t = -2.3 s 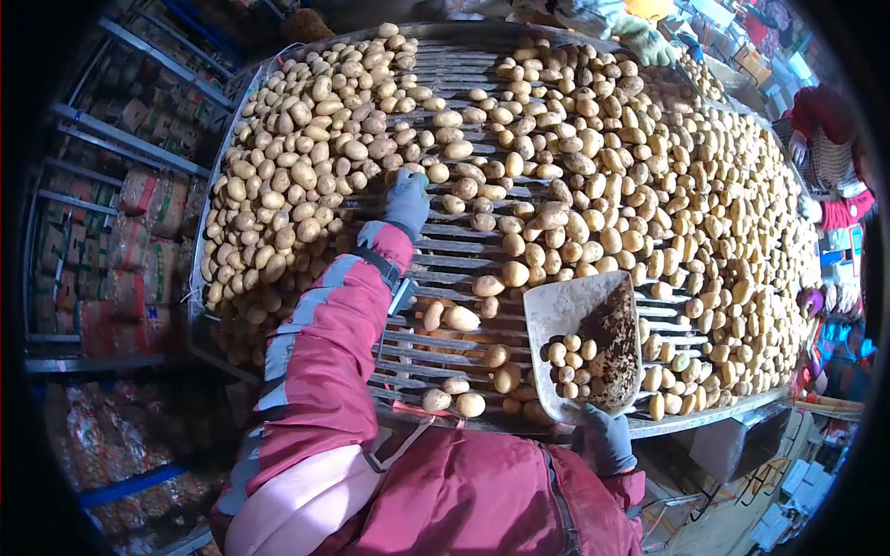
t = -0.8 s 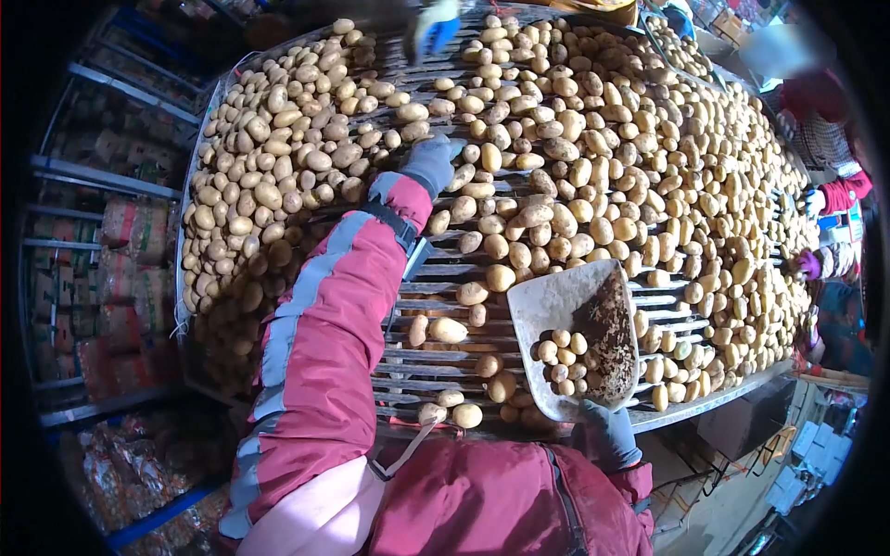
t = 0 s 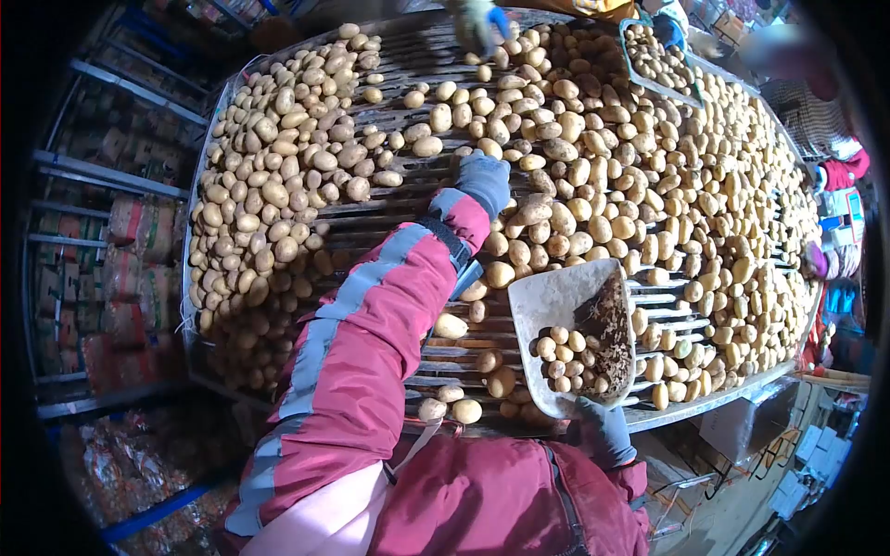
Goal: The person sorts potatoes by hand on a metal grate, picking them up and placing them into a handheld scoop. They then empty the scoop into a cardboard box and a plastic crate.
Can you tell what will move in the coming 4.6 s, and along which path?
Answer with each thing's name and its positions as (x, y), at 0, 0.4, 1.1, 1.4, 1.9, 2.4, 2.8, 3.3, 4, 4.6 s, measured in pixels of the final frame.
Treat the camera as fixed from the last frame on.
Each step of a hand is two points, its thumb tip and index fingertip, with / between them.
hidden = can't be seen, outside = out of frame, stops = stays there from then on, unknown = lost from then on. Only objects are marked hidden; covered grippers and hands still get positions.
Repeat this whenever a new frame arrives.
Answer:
white plastic scoop: (573, 336) (575, 333) (587, 324) (583, 322) (591, 340) (593, 333) (561, 342) (526, 352) (458, 340) (550, 351)
left hand: (503, 185)/(499, 175) (459, 218)/(444, 182) (377, 273)/(353, 237) (351, 260)/(326, 239) (482, 363)/(464, 323) (294, 356)/(266, 346) (292, 332)/(275, 319) (266, 317)/(241, 307) (378, 386)/(354, 343) (373, 349)/(326, 319)
right hand: (577, 409)/(573, 398) (569, 409)/(566, 396) (585, 390)/(569, 388) (579, 386)/(563, 382) (581, 397)/(573, 402) (583, 386)/(575, 390) (559, 398)/(548, 407) (527, 410)/(514, 407) (463, 410)/(462, 408) (538, 419)/(527, 422)

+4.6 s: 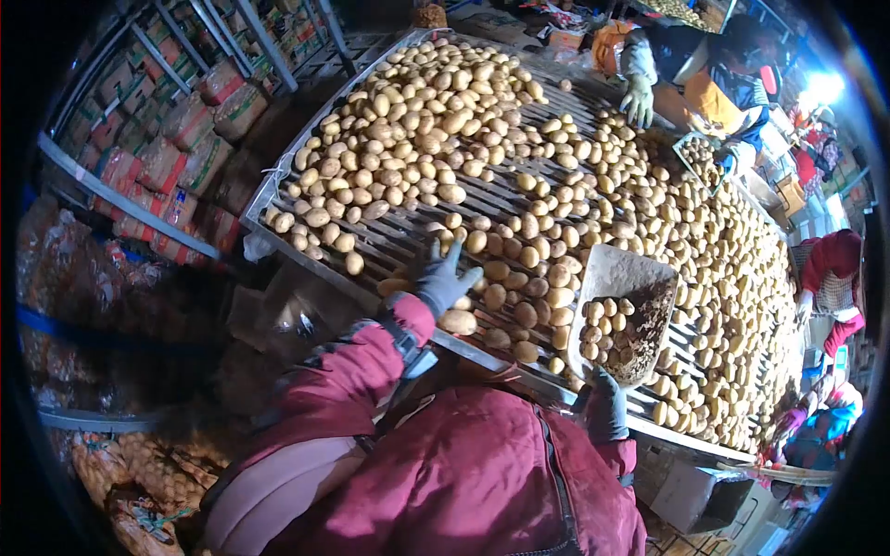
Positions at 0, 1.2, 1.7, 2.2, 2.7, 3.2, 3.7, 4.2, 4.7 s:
white plastic scoop: (624, 316) (615, 312) (602, 300) (616, 321) (627, 338) (631, 314) (645, 315) (675, 320) (628, 309)
left hand: (480, 274)/(449, 234) (517, 235)/(512, 202) (434, 205)/(421, 184) (482, 231)/(469, 200) (477, 166)/(465, 143) (543, 218)/(542, 186) (581, 251)/(588, 215) (624, 293)/(634, 274) (500, 195)/(498, 191)
right hand: (599, 370)/(583, 376) (587, 363)/(574, 364) (587, 348)/(579, 341) (589, 370)/(576, 371) (599, 381)/(581, 381) (604, 360)/(589, 365) (615, 359)/(598, 364) (638, 367)/(623, 369) (598, 359)/(591, 357)

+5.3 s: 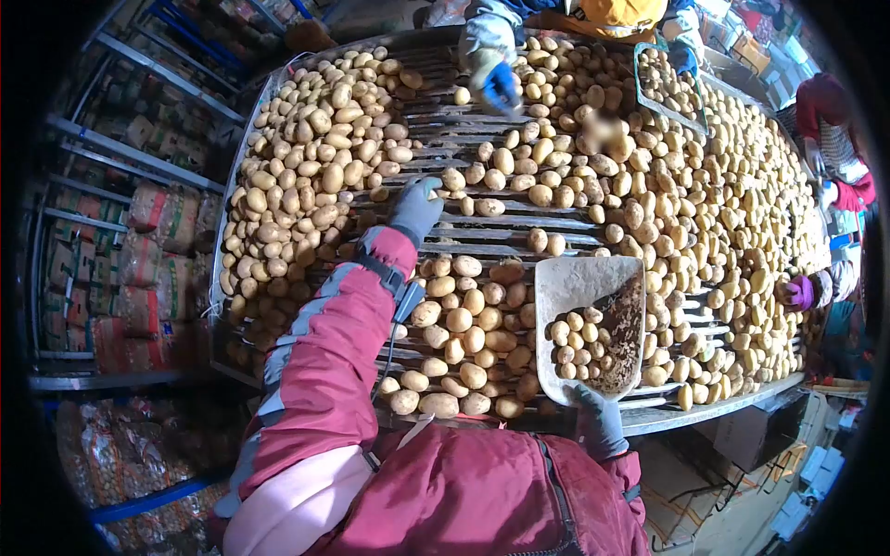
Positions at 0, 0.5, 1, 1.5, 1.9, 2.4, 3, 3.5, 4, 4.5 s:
white plastic scoop: (590, 328) (590, 329) (590, 328) (589, 326) (588, 334) (589, 336) (593, 327) (648, 347) (625, 333) (589, 322)
small potato: (432, 193) (458, 191) (471, 197) (539, 244) hidden hidden hidden hidden hidden hidden
left hand: (441, 199)/(437, 186) (455, 201)/(456, 190) (466, 206)/(465, 193) (539, 234)/(542, 219) (498, 233)/(496, 222) (474, 186)/(475, 173) (461, 242)/(453, 212) (533, 320)/(501, 271) (532, 317)/(516, 277) (287, 237)/(270, 234)
right hand: (577, 396)/(568, 387) (575, 395)/(572, 382) (578, 391)/(572, 381) (576, 394)/(571, 380) (578, 393)/(567, 385) (571, 403)/(564, 396) (582, 403)/(575, 393) (631, 414)/(621, 413) (609, 403)/(593, 402) (585, 391)/(567, 402)

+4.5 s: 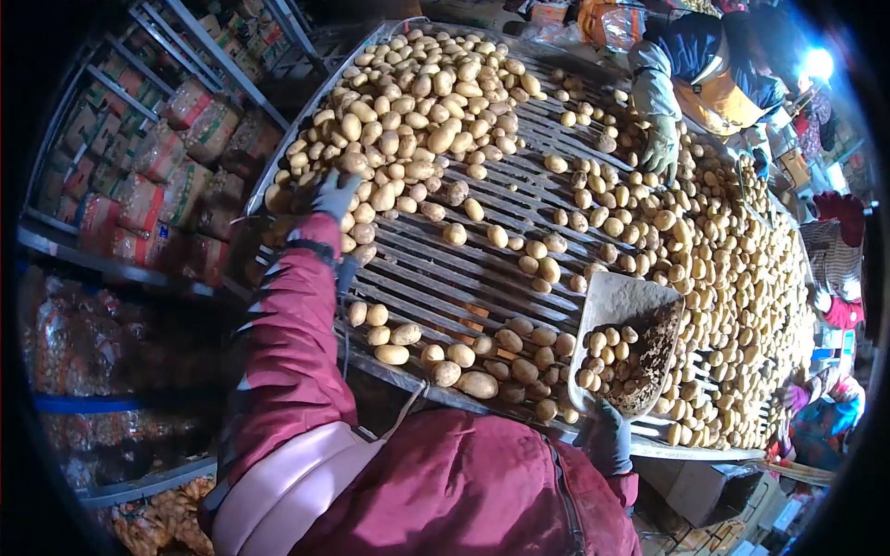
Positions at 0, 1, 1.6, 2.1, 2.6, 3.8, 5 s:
white plastic scoop: (627, 343) (584, 307) (615, 309) (623, 303) (628, 318) (608, 321) (628, 322)
left hand: (359, 177)/(336, 168) (464, 277)/(461, 238) (434, 152)/(402, 133) (531, 261)/(536, 225) (557, 176)/(548, 147) (491, 188)/(496, 182) (584, 198)/(584, 196)
right hand: (610, 402)/(589, 410) (573, 371)/(557, 378) (596, 376)/(579, 380) (603, 367)/(592, 365) (599, 372)/(584, 383) (593, 378)/(586, 379) (617, 374)/(601, 389)

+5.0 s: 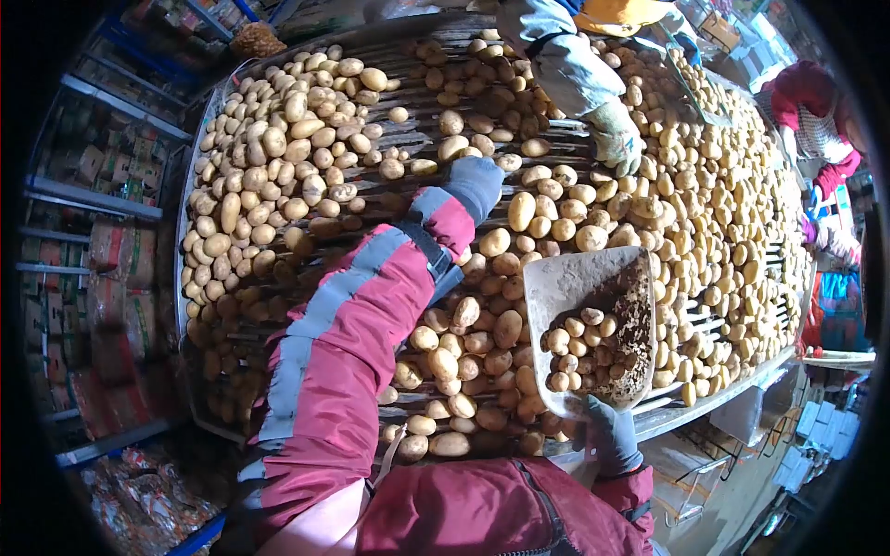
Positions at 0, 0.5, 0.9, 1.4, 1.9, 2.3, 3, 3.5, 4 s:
white plastic scoop: (591, 328) (574, 340) (555, 339) (564, 333) (569, 334) stops
small potato: hidden hidden (379, 210) (412, 204) (401, 156) hidden hidden hidden hidden
small potato: hidden hidden hidden hidden hidden hidden (285, 282) (321, 257) hidden
left hand: (492, 183)/(491, 178) (458, 204)/(444, 204) (499, 278)/(503, 271) (415, 205)/(413, 192) (401, 161)/(404, 152) (485, 199)/(488, 193) (414, 332)/(404, 305) (328, 252)/(320, 253) (368, 243)/(370, 239)
right hand: (592, 399)/(580, 414) (583, 407)/(575, 404) (568, 409)/(561, 400) (574, 397)/(559, 405) (569, 399)/(554, 407) (570, 397)/(555, 402) (577, 394)/(564, 395) (577, 392)/(569, 389) (573, 398)/(564, 394)

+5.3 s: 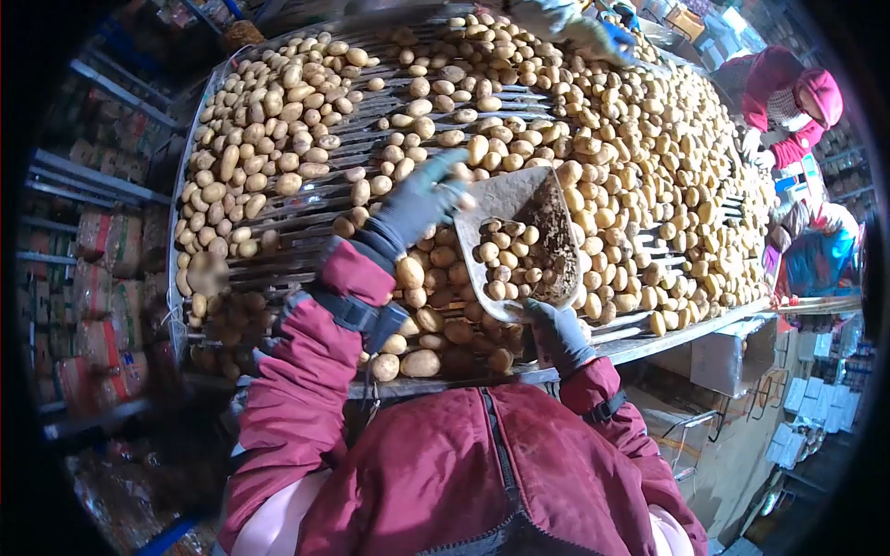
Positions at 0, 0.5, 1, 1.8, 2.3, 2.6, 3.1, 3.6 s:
white plastic scoop: (520, 242) (498, 257) (507, 313) (550, 287) (546, 290) (566, 279) (541, 273) (520, 266)
left hand: (463, 187)/(464, 159) (394, 274)/(386, 253) (468, 296)/(468, 290) (400, 363)/(395, 362) (529, 364)/(509, 360) (477, 351)/(478, 338) (582, 322)/(576, 287) (593, 334)/(587, 302)
right hand: (531, 309)/(527, 309) (525, 324)/(524, 330) (544, 363)/(541, 367) (576, 357)/(572, 358) (571, 350)/(567, 353) (577, 371)/(576, 351) (561, 347)/(556, 329) (549, 346)/(548, 343)

